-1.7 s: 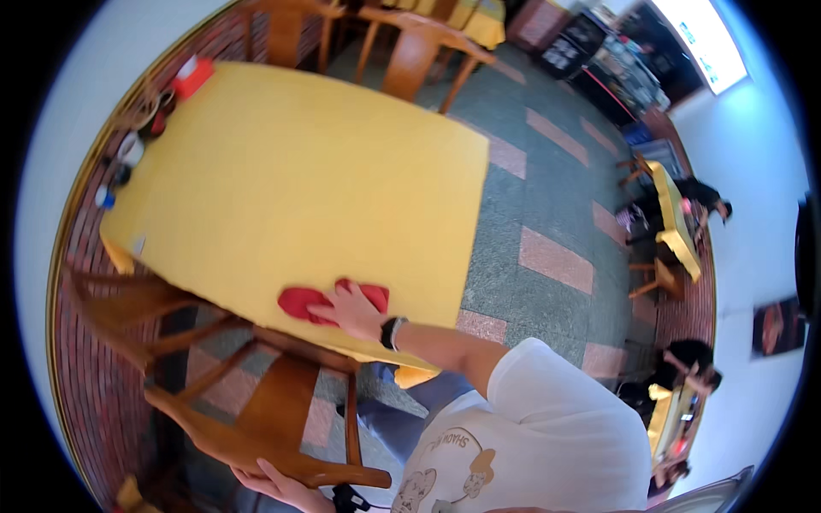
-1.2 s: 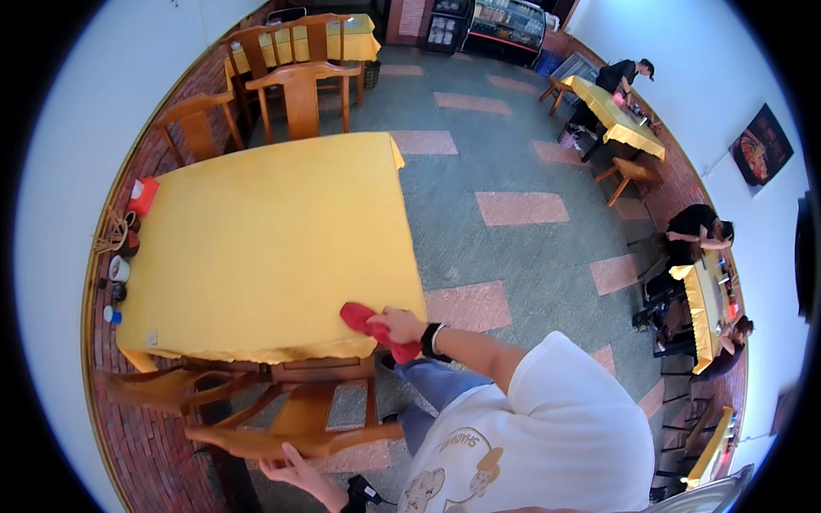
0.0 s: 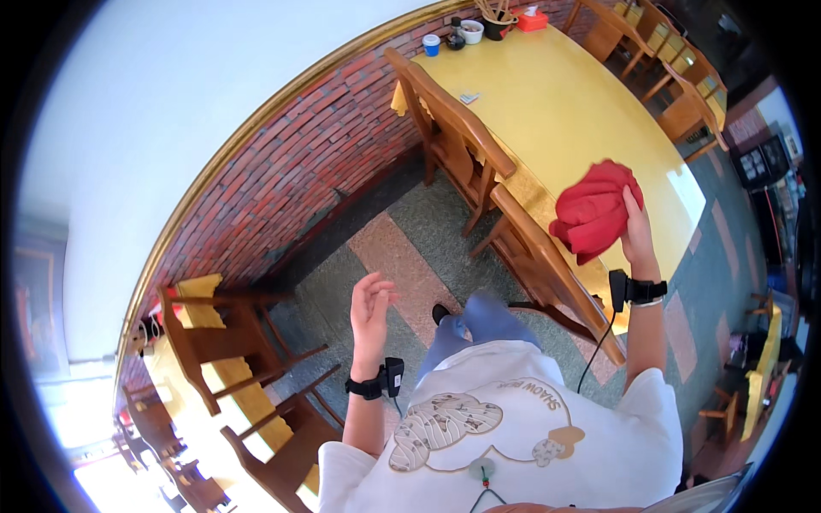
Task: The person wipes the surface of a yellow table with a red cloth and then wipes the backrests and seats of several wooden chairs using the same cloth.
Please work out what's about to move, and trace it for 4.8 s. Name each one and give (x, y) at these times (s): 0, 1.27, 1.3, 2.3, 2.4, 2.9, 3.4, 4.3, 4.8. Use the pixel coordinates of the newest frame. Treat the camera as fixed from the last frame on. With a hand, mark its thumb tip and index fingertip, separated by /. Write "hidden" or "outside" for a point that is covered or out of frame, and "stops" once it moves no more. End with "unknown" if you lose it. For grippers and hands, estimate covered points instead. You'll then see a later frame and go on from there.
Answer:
red cloth: (595, 210) (504, 183) (505, 183) (500, 143) (485, 140) (326, 159) (368, 193) (317, 154) (339, 174)
wooden chair: (449, 144) (450, 124) (451, 127) (356, 179) (346, 185) (317, 176) (321, 174) (307, 175) (307, 166)
left hand: (386, 290)/(383, 273) (439, 87)/(437, 98) (440, 88)/(436, 99) (305, 152)/(310, 155) (295, 159)/(301, 161) (280, 173)/(288, 171) (276, 185)/(278, 193) (272, 187)/(284, 193) (281, 185)/(283, 194)
right hand: (628, 187)/(617, 176) (504, 170)/(503, 170) (504, 170)/(503, 170) (498, 140)/(501, 130) (484, 138)/(488, 127) (336, 165)/(332, 155) (360, 199)/(362, 196) (302, 177)/(297, 177) (343, 178)/(343, 182)

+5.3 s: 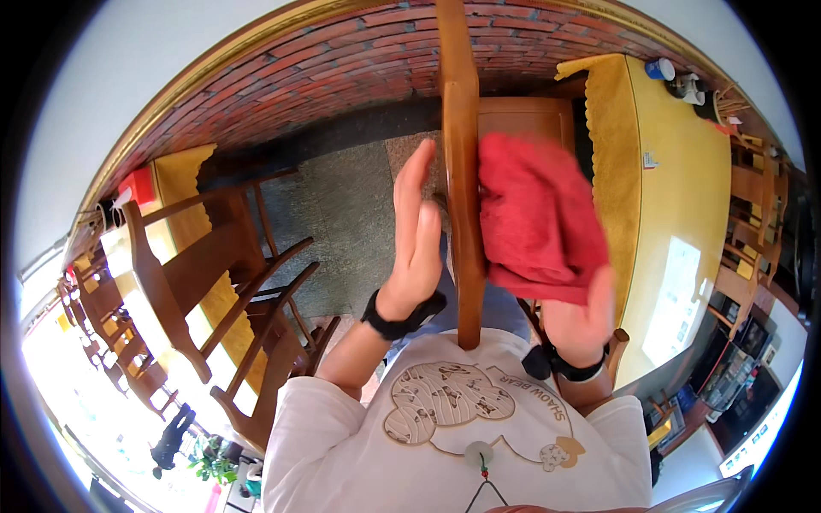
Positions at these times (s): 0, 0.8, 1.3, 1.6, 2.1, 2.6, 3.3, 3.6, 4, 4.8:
red cloth: (539, 215) (463, 97) (453, 133) (453, 243) (465, 198) (429, 238) (373, 338) (360, 312) (342, 206) (436, 74)
wooden chair: (468, 180) (466, 193) (436, 184) (417, 178) (410, 172) (447, 203) (501, 222) (525, 221) (495, 191) (435, 131)
left hand: (456, 227)/(428, 152) (473, 113)/(461, 60) (453, 145)/(435, 101) (449, 243)/(441, 208) (461, 185)/(463, 178) (405, 207)/(423, 200) (338, 341)/(346, 324) (318, 309)/(333, 293) (308, 195)/(342, 180) (438, 120)/(424, 66)
right hand: (601, 268)/(556, 210) (454, 249)/(496, 192) (473, 246)/(503, 193) (486, 235)/(512, 189) (488, 236)/(513, 188) (470, 214)/(506, 168) (449, 174)/(478, 125) (489, 181)/(520, 137) (453, 227)/(484, 186) (461, 206)/(509, 168)

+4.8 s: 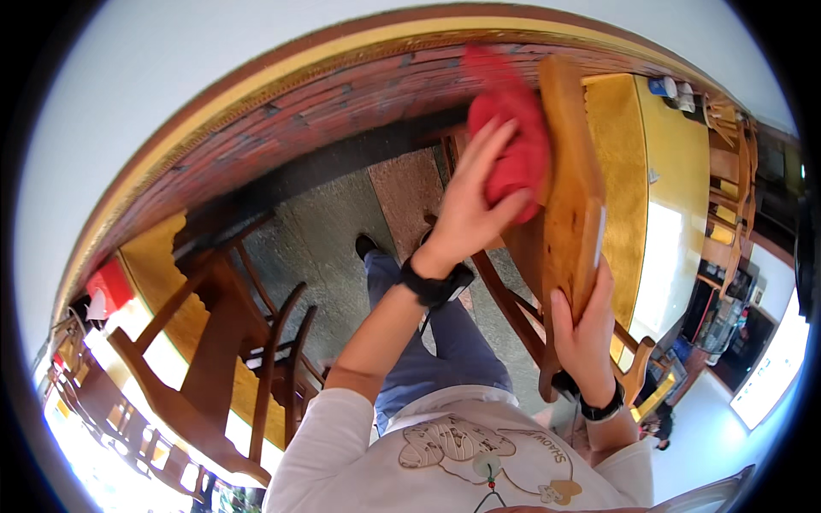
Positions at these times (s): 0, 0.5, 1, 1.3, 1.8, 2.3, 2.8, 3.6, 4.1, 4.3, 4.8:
red cloth: (513, 139) (498, 120) (498, 155) (476, 155) (509, 212) (483, 223) (553, 191) (575, 330) (536, 389) (531, 413) (550, 356)
wooden chair: (539, 224) (536, 240) (533, 222) (530, 227) (545, 242) (574, 221) (592, 293) (590, 278) (579, 306) (572, 333) (568, 345)
left hand: (514, 193)/(501, 128) (511, 142)/(488, 114) (483, 172)/(495, 153) (467, 176)/(478, 154) (519, 270)/(515, 229) (515, 256)/(503, 224) (535, 232)/(539, 195) (565, 307)/(578, 296) (586, 297)/(574, 289) (580, 317)/(579, 312) (543, 366)/(569, 348)
right hand: (555, 292)/(595, 250) (595, 343)/(632, 298) (578, 329)/(625, 284) (584, 338)/(637, 287) (576, 313)/(620, 264) (542, 310)/(581, 260) (559, 319)/(569, 273) (532, 349)/(595, 331) (517, 396)/(549, 393) (525, 407)/(539, 399) (538, 355)/(564, 357)

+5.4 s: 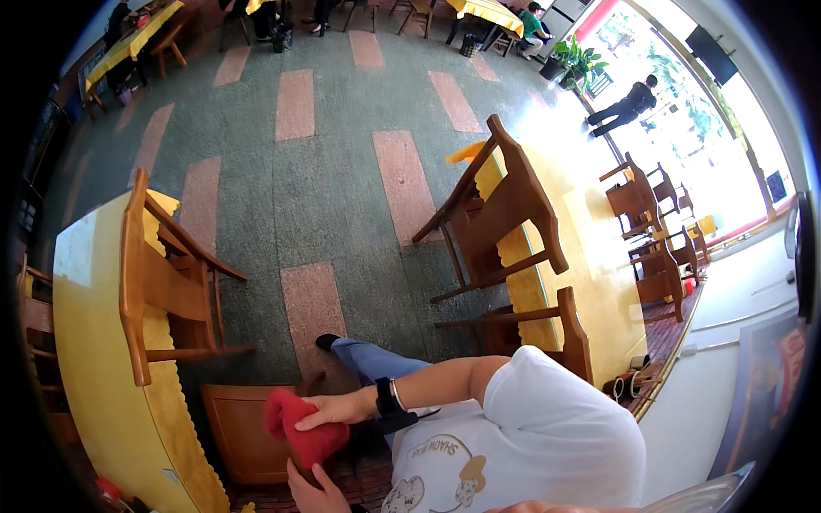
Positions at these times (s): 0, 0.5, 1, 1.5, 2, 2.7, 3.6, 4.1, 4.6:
red cloth: (303, 430) (302, 415) (305, 397) (301, 415) (303, 380) (279, 411) (191, 410) (254, 483) (260, 458)
wooden chair: (285, 455) (299, 440) (331, 480) (332, 479) (327, 476) stops
left hand: (317, 462)/(292, 459) (319, 467)/(301, 466) (330, 457)/(304, 462) (333, 457)/(314, 464) (318, 461)/(314, 466) (309, 471)/(294, 473) (208, 429)/(184, 423) (256, 485)/(255, 495) (268, 455)/(274, 478)
right hand: (300, 433)/(282, 424) (307, 422)/(296, 417) (322, 402)/(310, 400) (311, 409)/(300, 417) (310, 378)/(306, 382) (262, 393)/(271, 407) (194, 404)/(197, 408) (147, 396)/(146, 402) (145, 380)/(153, 369)

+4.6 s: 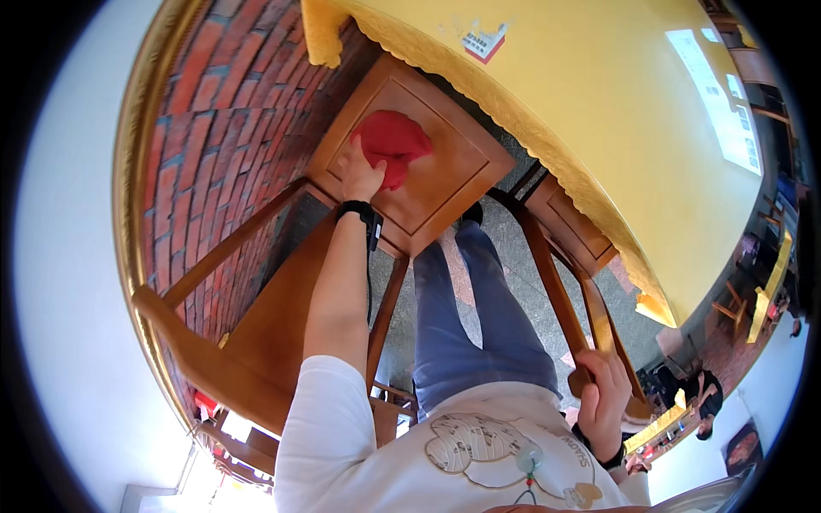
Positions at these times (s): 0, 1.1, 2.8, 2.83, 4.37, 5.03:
red cloth: (390, 144) (339, 146) (354, 161) (354, 165) (473, 183) (525, 321)
left hand: (383, 163)/(353, 133) (344, 154)/(326, 149) (359, 186)/(345, 175) (367, 191)/(351, 181) (417, 290)/(412, 283) (341, 328)/(342, 319)
right hand: (588, 379)/(586, 358) (592, 379)/(590, 366) (580, 304)/(574, 301) (576, 290)/(569, 287) (487, 193)/(476, 168) (537, 349)/(511, 289)

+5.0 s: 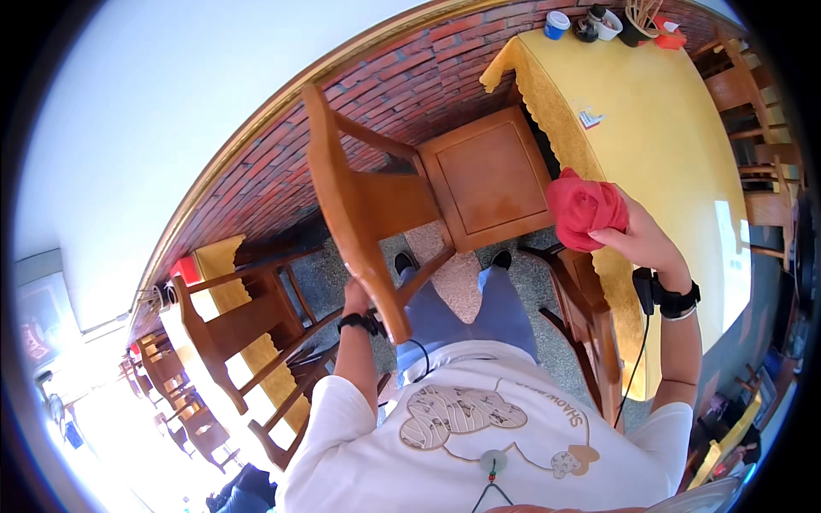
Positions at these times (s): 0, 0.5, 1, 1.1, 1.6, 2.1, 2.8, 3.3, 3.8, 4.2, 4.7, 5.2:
red cloth: (585, 210) (440, 284) (408, 259) (405, 255) (432, 252) (463, 239) (574, 196) (590, 177) (678, 237) (533, 376) (531, 446) (590, 443)
wooden chair: (400, 203) (400, 203) (389, 204) (388, 204) (406, 188) (435, 172) (530, 144) (549, 122) (541, 126) (551, 144) (547, 151) (547, 151)
left hand: (369, 275)/(371, 271) (294, 196)/(314, 191) (311, 153)/(343, 156) (311, 148)/(346, 157) (334, 117)/(363, 139) (372, 102)/(400, 118) (487, 73)/(511, 88) (511, 56)/(530, 75) (513, 51)/(530, 69) (503, 37)/(524, 63) (537, 289)/(541, 289) (589, 361)/(585, 362)
right hand: (589, 231)/(581, 191) (439, 284)/(451, 262) (398, 259)/(401, 248) (395, 253)/(392, 251) (412, 250)/(417, 252) (446, 237)/(458, 241) (564, 194)/(572, 194) (583, 173)/(586, 176) (682, 243)/(686, 254) (544, 398)/(554, 393) (535, 454)/(536, 448) (594, 450)/(593, 442)

